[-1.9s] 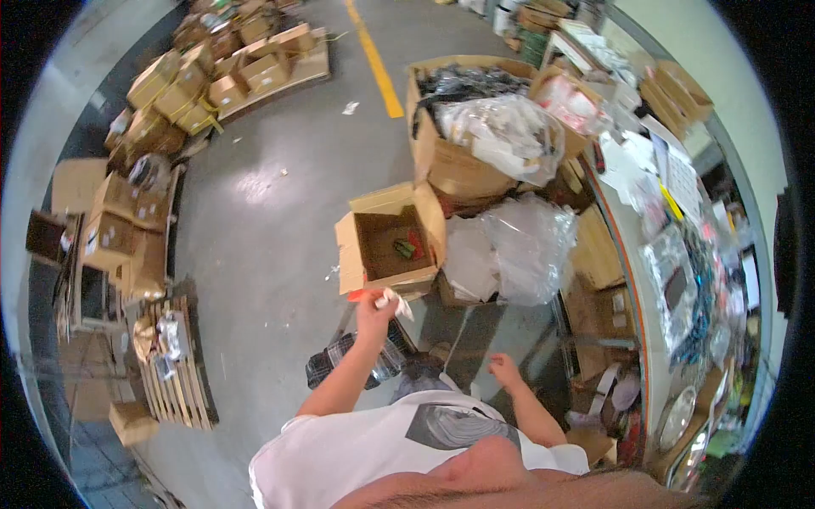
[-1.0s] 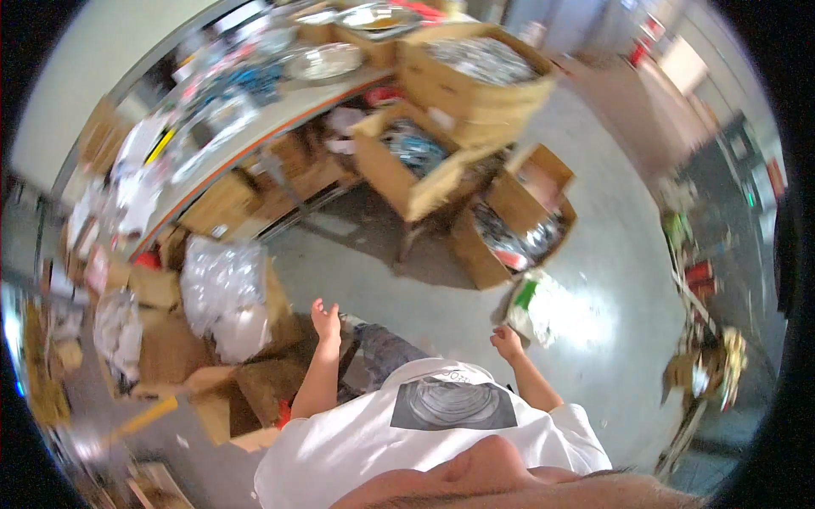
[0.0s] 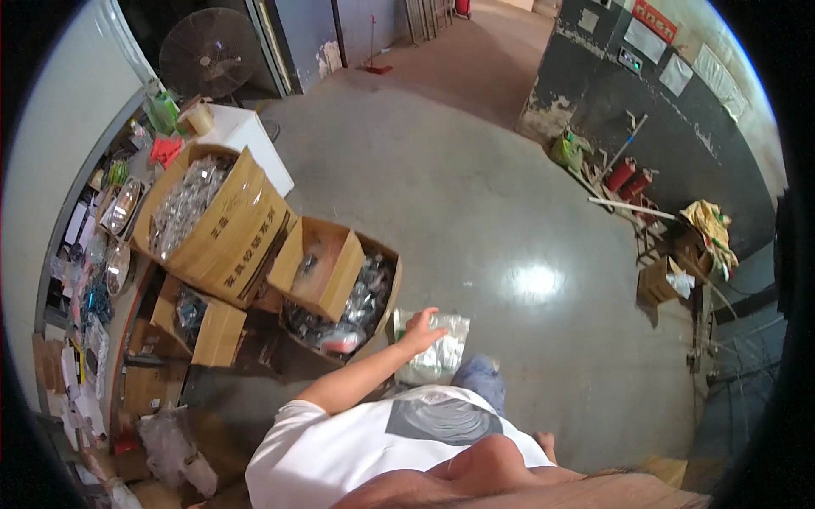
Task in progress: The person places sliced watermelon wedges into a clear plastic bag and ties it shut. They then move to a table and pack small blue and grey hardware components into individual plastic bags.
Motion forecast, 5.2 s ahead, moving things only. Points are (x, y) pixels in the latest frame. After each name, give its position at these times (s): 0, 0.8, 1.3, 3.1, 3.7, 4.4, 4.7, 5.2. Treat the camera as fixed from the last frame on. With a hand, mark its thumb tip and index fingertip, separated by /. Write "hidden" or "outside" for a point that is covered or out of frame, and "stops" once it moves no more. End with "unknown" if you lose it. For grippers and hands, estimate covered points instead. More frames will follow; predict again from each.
white paper tissue: hidden hidden hidden hidden (153, 109) (183, 61) (179, 63) (164, 111)
left hand: (445, 332)/(434, 311) (377, 210)/(363, 215) (326, 142)/(313, 149) (210, 122)/(210, 129) (178, 106)/(172, 115) (188, 54)/(182, 57) (183, 54)/(176, 59) (167, 105)/(161, 111)
right hand: (535, 431)/(538, 431) (482, 151)/(479, 151) (406, 123)/(406, 124) (174, 127)/(175, 129) (159, 94)/(159, 95) (171, 65)/(167, 68) (170, 70)/(165, 75) (155, 119)/(154, 122)

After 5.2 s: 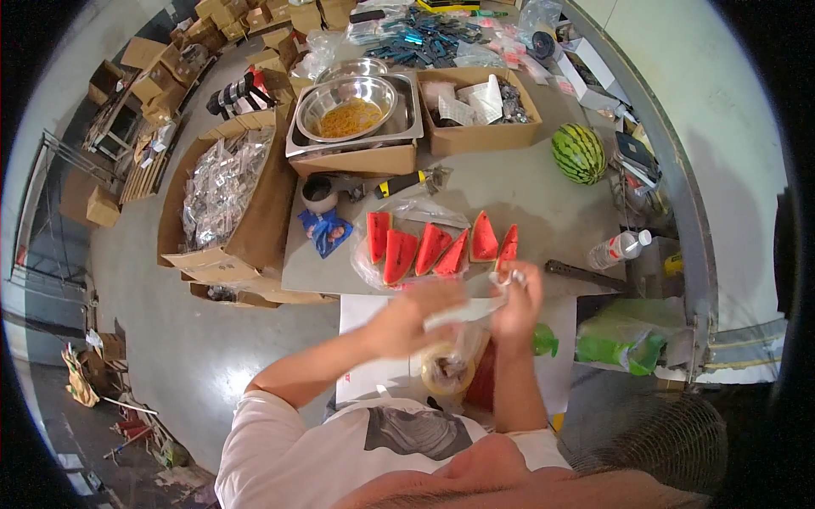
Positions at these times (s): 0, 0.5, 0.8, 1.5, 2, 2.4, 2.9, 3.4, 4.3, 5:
white paper tissue: (478, 307) hidden hidden hidden (482, 281) hidden hidden hidden (506, 278) (428, 297)
watermelon wedge: (484, 238) (484, 238) (484, 238) (484, 238) (484, 238) (484, 238) (484, 238) (482, 238) (487, 241) (396, 291)
left hand: (456, 321)/(468, 294) (411, 221)/(412, 218) (418, 211)/(419, 207) (427, 291)/(422, 290) (410, 305)/(405, 298) (400, 304)/(397, 287) (428, 318)/(432, 292) (424, 325)/(426, 296) (392, 320)/(404, 299) (394, 330)/(399, 320)
right hand: (517, 274)/(509, 264) (464, 224)/(464, 215) (463, 221)/(461, 213) (472, 275)/(476, 279) (474, 273)/(476, 277) (479, 271)/(499, 264) (476, 266)/(502, 259) (476, 260)/(499, 259) (486, 270)/(511, 259) (423, 308)/(419, 278)

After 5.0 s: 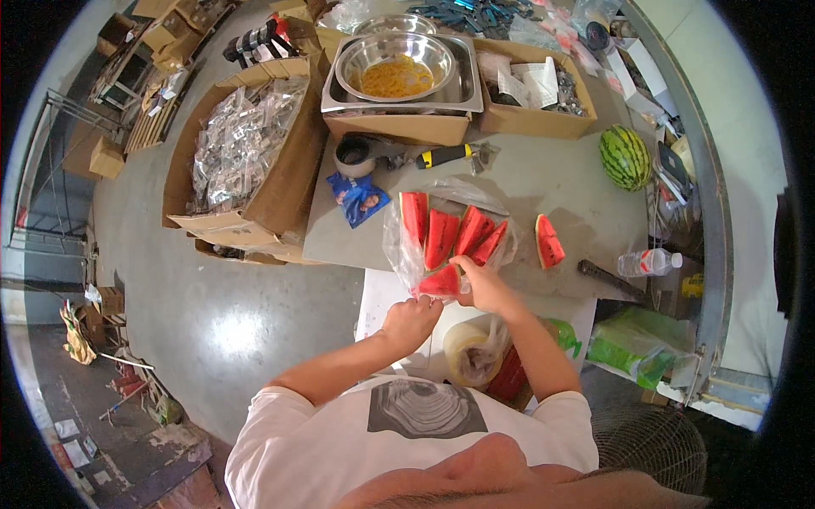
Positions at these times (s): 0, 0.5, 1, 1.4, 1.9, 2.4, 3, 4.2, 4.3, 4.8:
white paper tissue: (463, 285) (471, 289) (564, 276) (553, 272) (560, 260) (502, 188) (493, 194) hidden hidden (428, 172)
watermelon wedge: (549, 242) (549, 242) (549, 242) (549, 244) (549, 232) (474, 192) (458, 193) (451, 188) stops
left hand: (427, 317)/(433, 307) (435, 304)/(441, 298) (451, 281)/(451, 276) (448, 262)/(448, 246) (444, 196)/(441, 190) (425, 184)/(429, 182) (430, 165)/(427, 164) (411, 165)/(417, 186) (410, 167)/(417, 188) (419, 189)/(426, 190)
right hand: (458, 295)/(456, 264) (486, 292)/(485, 288) (550, 266)/(568, 259) (540, 267)/(556, 264) (549, 255)/(557, 253) (496, 207)/(499, 190) (486, 207)/(481, 188) (438, 182)/(430, 179) (433, 182)/(427, 180) (430, 175)/(426, 173)

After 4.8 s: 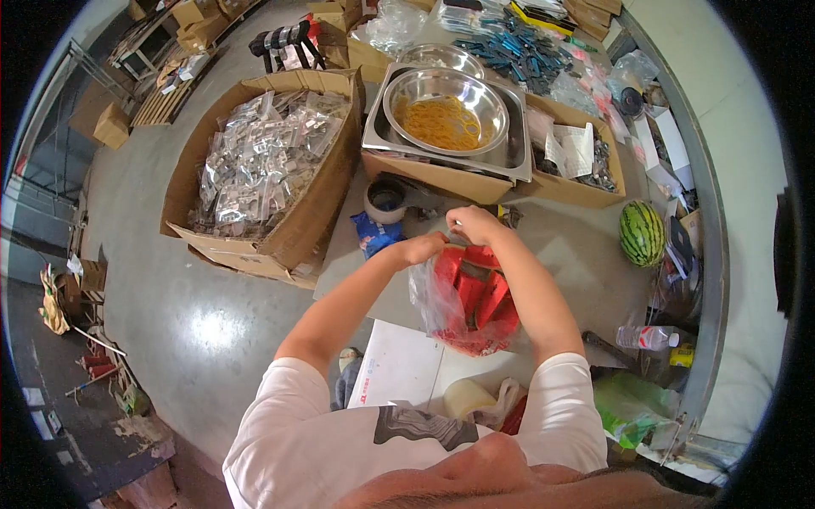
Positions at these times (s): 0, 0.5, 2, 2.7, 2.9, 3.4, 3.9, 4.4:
white paper tissue: (457, 227) hidden (542, 307) (528, 334) (543, 335) (545, 320) (562, 269) (501, 259)
watermelon wedge: (480, 257) (480, 257) (480, 257) (480, 257) (480, 257) (480, 257) (473, 235) (477, 237)
left hand: (448, 247)/(453, 245) (427, 259)/(439, 236) (453, 264)/(450, 258) (480, 343)/(478, 343) (490, 335)/(496, 332) (490, 270)/(498, 268) (469, 225)/(459, 212) (447, 248)/(434, 231)
right hand: (458, 230)/(454, 228) (456, 240)/(452, 238) (535, 309)/(541, 309) (530, 317)/(530, 313) (543, 311)/(539, 310) (544, 309)/(544, 296) (555, 262)/(561, 256) (494, 247)/(495, 247)

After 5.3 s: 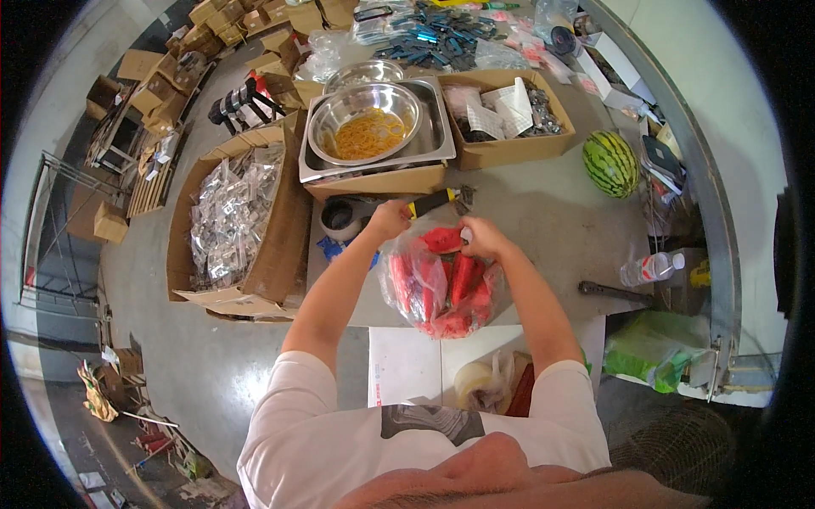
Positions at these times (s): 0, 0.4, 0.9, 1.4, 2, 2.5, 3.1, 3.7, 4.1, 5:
white paper tissue: (466, 234) (448, 234) (519, 256) (476, 267) (491, 286) (517, 271) (547, 268) (508, 265) (540, 242) (505, 308)
watermelon wedge: (442, 239) (435, 239) (422, 241) (422, 241) (422, 241) (422, 241) (422, 241) hidden hidden hidden
left hand: (408, 226)/(407, 216) (421, 213)/(421, 202) (430, 274)/(416, 252) (454, 264)/(455, 251) (461, 313)/(445, 286) (467, 344)/(477, 315) (439, 368)/(434, 353) (417, 380)/(414, 369) (417, 379)/(413, 367) (419, 371)/(417, 362)
right hand: (465, 250)/(462, 230) (446, 246)/(438, 228) (512, 263)/(517, 249) (470, 268)/(466, 262) (461, 271)/(461, 264) (510, 258)/(507, 257) (549, 257)/(551, 246) (512, 268)/(506, 267) (539, 248)/(537, 248) (512, 311)/(508, 305)

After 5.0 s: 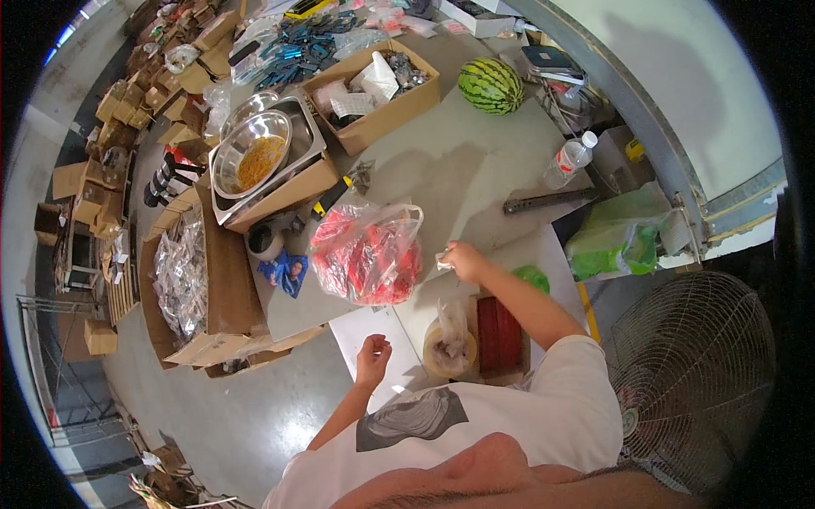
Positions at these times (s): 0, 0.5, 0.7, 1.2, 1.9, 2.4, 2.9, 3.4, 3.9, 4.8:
white paper tissue: (444, 260) (447, 230) (442, 272) (472, 245) (417, 186) (447, 276) (415, 310) (366, 361) (351, 362) (373, 336)
left hand: (388, 348)/(383, 340) (376, 357)/(372, 350) (386, 347)/(383, 340) (389, 343)/(387, 337) (361, 357)/(355, 351) (395, 263)/(376, 236) (402, 331)/(399, 303) (363, 373)/(361, 358) (352, 368)/(351, 359) (376, 341)/(374, 329)
right hand: (451, 259)/(445, 256) (453, 234)/(450, 236) (449, 269)/(445, 270) (478, 250)/(471, 246) (427, 186)/(420, 185) (454, 267)/(446, 268) (423, 314)/(408, 291) (371, 356)/(364, 350) (402, 186)/(405, 180) (419, 200)/(416, 199)

